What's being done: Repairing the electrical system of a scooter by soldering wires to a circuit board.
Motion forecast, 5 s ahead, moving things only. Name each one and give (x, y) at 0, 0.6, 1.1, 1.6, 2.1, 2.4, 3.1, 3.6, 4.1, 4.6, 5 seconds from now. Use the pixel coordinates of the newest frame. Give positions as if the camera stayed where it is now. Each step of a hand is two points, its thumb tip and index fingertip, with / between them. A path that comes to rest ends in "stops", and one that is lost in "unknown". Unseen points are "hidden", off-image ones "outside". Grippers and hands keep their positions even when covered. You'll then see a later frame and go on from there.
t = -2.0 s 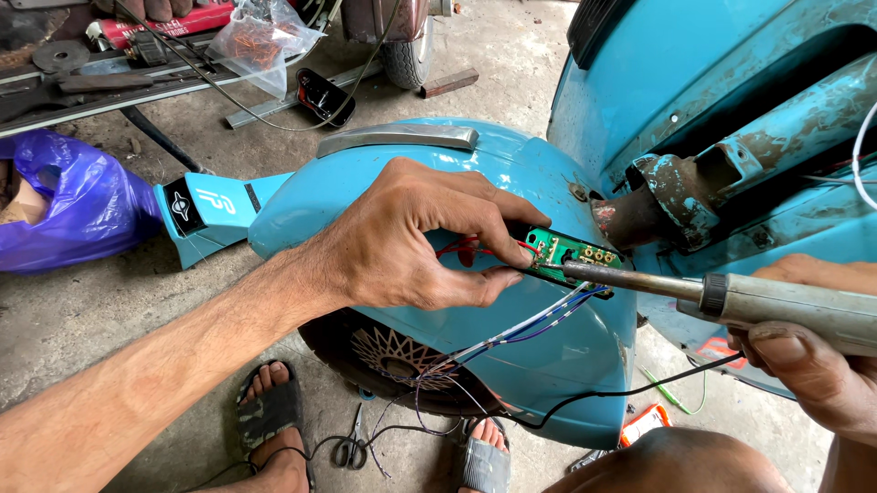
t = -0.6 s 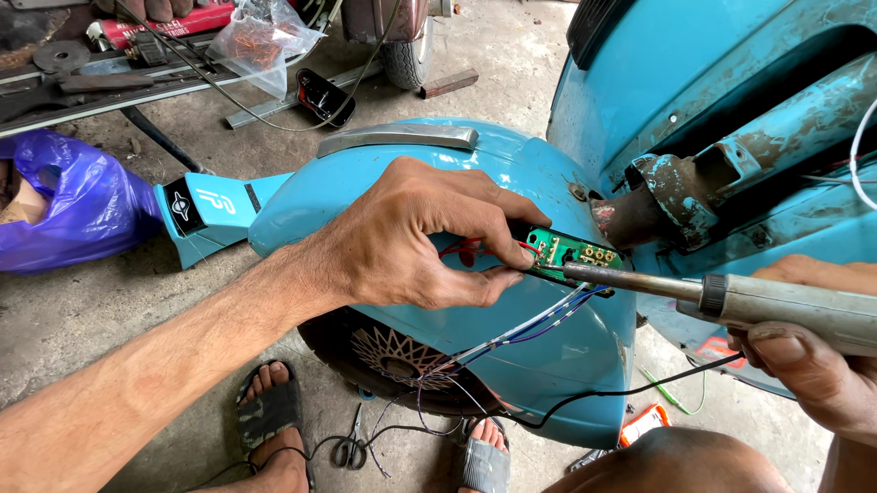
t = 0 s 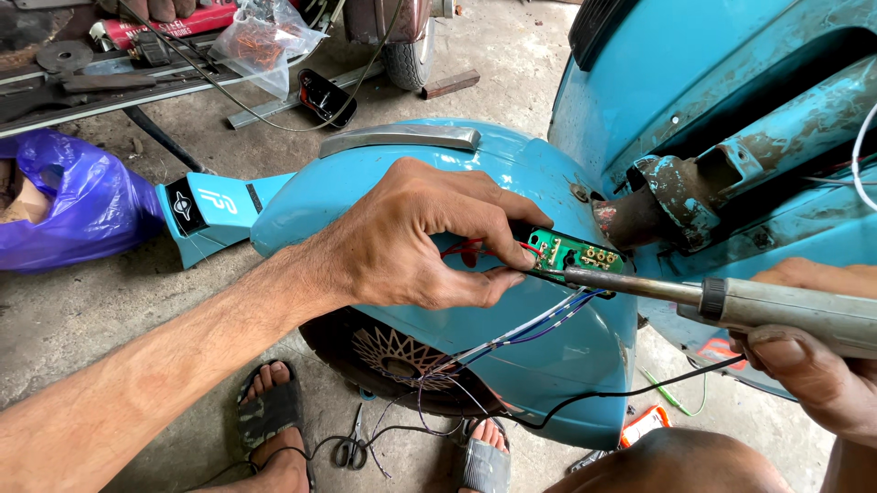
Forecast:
green circuit board switch with wires: (569, 255) (568, 255) (568, 254) (569, 255) (568, 255) (567, 256) (572, 261) (577, 258) (583, 262) stops
gray soldering gun: (763, 305) (768, 304) (764, 304) (763, 305) (765, 306) (763, 305) (838, 320) (839, 324) (798, 302) (732, 265) (726, 274)
left hand: (520, 277)/(524, 273) (520, 276)/(525, 272) (519, 275)/(523, 271) (519, 275)/(523, 271) (518, 278)/(526, 272) (520, 276)/(525, 272) (522, 282)/(522, 272) (526, 277)/(524, 268) (530, 281)/(530, 276) (527, 283)/(553, 247) (530, 281)/(551, 258)
right hand: (769, 336)/(739, 340) (767, 332)/(736, 340) (770, 328)/(740, 340) (764, 328)/(738, 347) (765, 328)/(736, 345) (764, 328)/(739, 344) (862, 369)/(771, 360) (869, 359)/(785, 312) (627, 297)/(692, 337) (604, 298)/(712, 262) (601, 303)/(708, 271)

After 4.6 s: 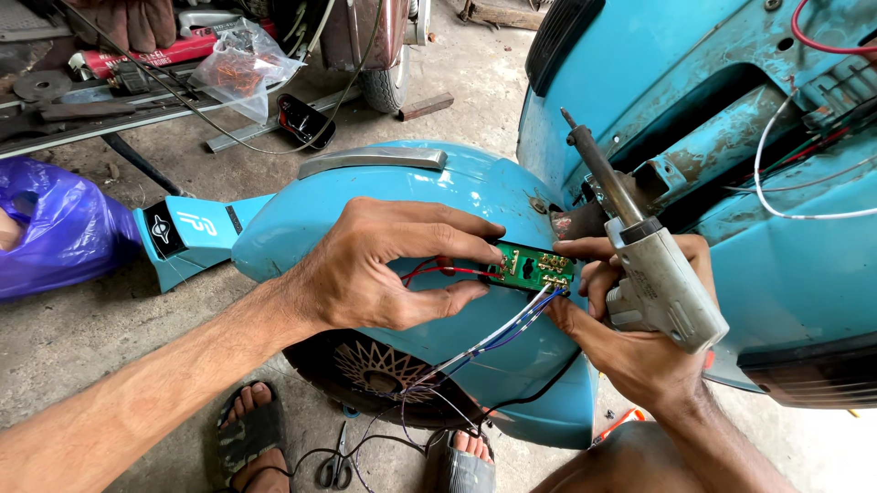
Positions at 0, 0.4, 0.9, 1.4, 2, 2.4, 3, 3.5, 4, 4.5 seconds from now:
gray soldering gun: (655, 267) (652, 276) (648, 283) (649, 278) (640, 286) (643, 279) (649, 267) (651, 269) (649, 279) (676, 258)
left hand: (482, 290)/(500, 256) (485, 288)/(500, 266) (490, 285)/(505, 269) (484, 242)/(493, 235) (488, 253)/(471, 268) (491, 253)/(488, 243) (479, 268)/(506, 244) (493, 283)/(509, 262) (489, 282)/(507, 263) (501, 291)/(510, 269)
right hand: (553, 302)/(638, 265) (551, 306)/(636, 274) (549, 306)/(625, 273) (553, 305)/(633, 274) (546, 304)/(622, 279) (548, 304)/(626, 273) (554, 304)/(627, 262) (554, 310)/(629, 262) (552, 314)/(629, 269) (599, 292)/(641, 253)

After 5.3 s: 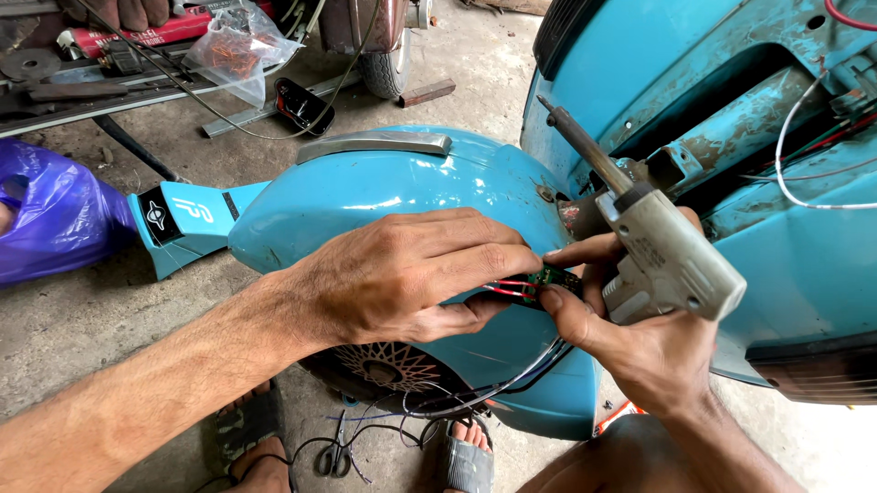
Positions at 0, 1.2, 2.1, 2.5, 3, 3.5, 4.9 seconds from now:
gray soldering gun: (658, 233) (645, 214) (761, 276) (760, 324) (730, 325) (726, 326) (723, 323)
left hand: (510, 297)/(537, 266) (511, 286)/(540, 290) (508, 296)/(527, 280) (504, 291)/(523, 277) stops
right hand: (546, 290)/(636, 246) (543, 278)/(577, 230) (783, 317)/(707, 252) (805, 355)/(714, 330) (764, 359)/(705, 347) (755, 354)/(700, 346) (754, 353)/(696, 345)

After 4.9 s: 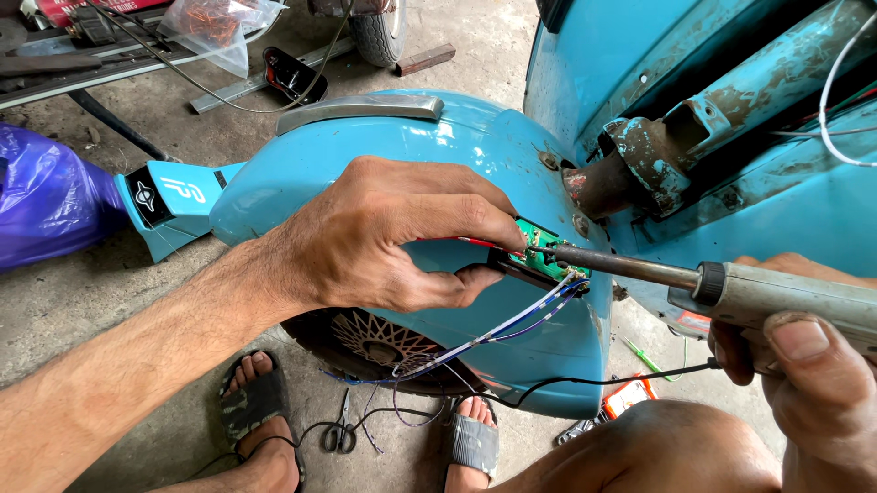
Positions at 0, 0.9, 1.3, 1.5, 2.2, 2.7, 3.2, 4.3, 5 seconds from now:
green circuit board switch with wires: (548, 257) (549, 256) (552, 258) (550, 259) (549, 261) (548, 261) (549, 261) (550, 263) (529, 260)
gray soldering gun: (754, 294) (758, 293) (779, 291) (765, 293) (757, 294) (762, 294) (759, 291) (766, 301) outside
left hand: (497, 266)/(521, 247) (499, 265)/(521, 248) (500, 264)/(528, 248) (499, 264)/(524, 251) (498, 265)/(522, 252) (498, 267)/(521, 250) (498, 267)/(523, 254) (499, 267)/(524, 253) (469, 285)/(504, 220)
right hand: (792, 328)/(720, 320) (778, 320)/(716, 331) (815, 324)/(728, 305) (793, 324)/(728, 322) (782, 312)/(718, 326) (786, 328)/(718, 328) (786, 321)/(712, 313) (789, 329)/(719, 334) (844, 412)/(800, 282)

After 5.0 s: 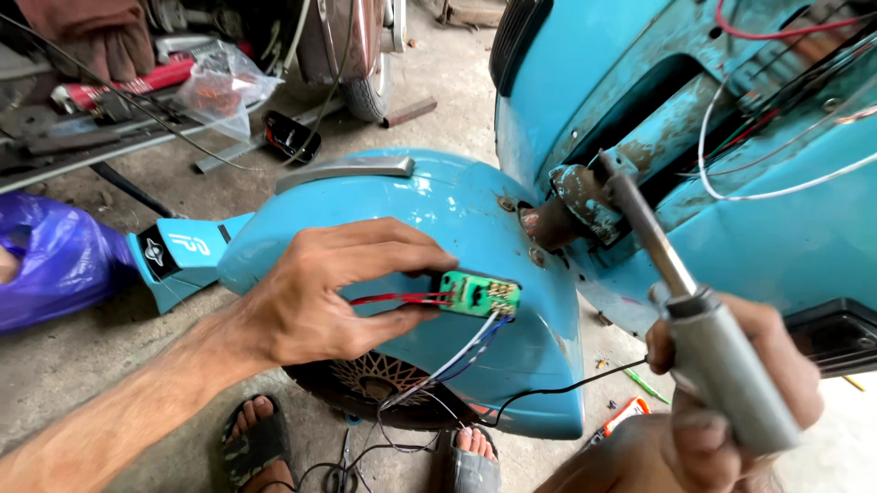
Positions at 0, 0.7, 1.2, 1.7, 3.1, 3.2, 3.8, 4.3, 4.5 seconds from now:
green circuit board switch with wires: (478, 294) outside outside outside outside outside outside outside outside
gray soldering gun: (713, 345) outside (232, 471) stops
black-handled scissors: (343, 468) (343, 468) (343, 468) (332, 460) outside outside outside outside (590, 478)
left hand: (435, 318)/(453, 265) outside outside outside outside outside outside outside outside
right hand: (716, 398)/(698, 299) outside (239, 486)/(261, 437) (339, 488)/(316, 472) outside outside outside outside outside/(547, 479)

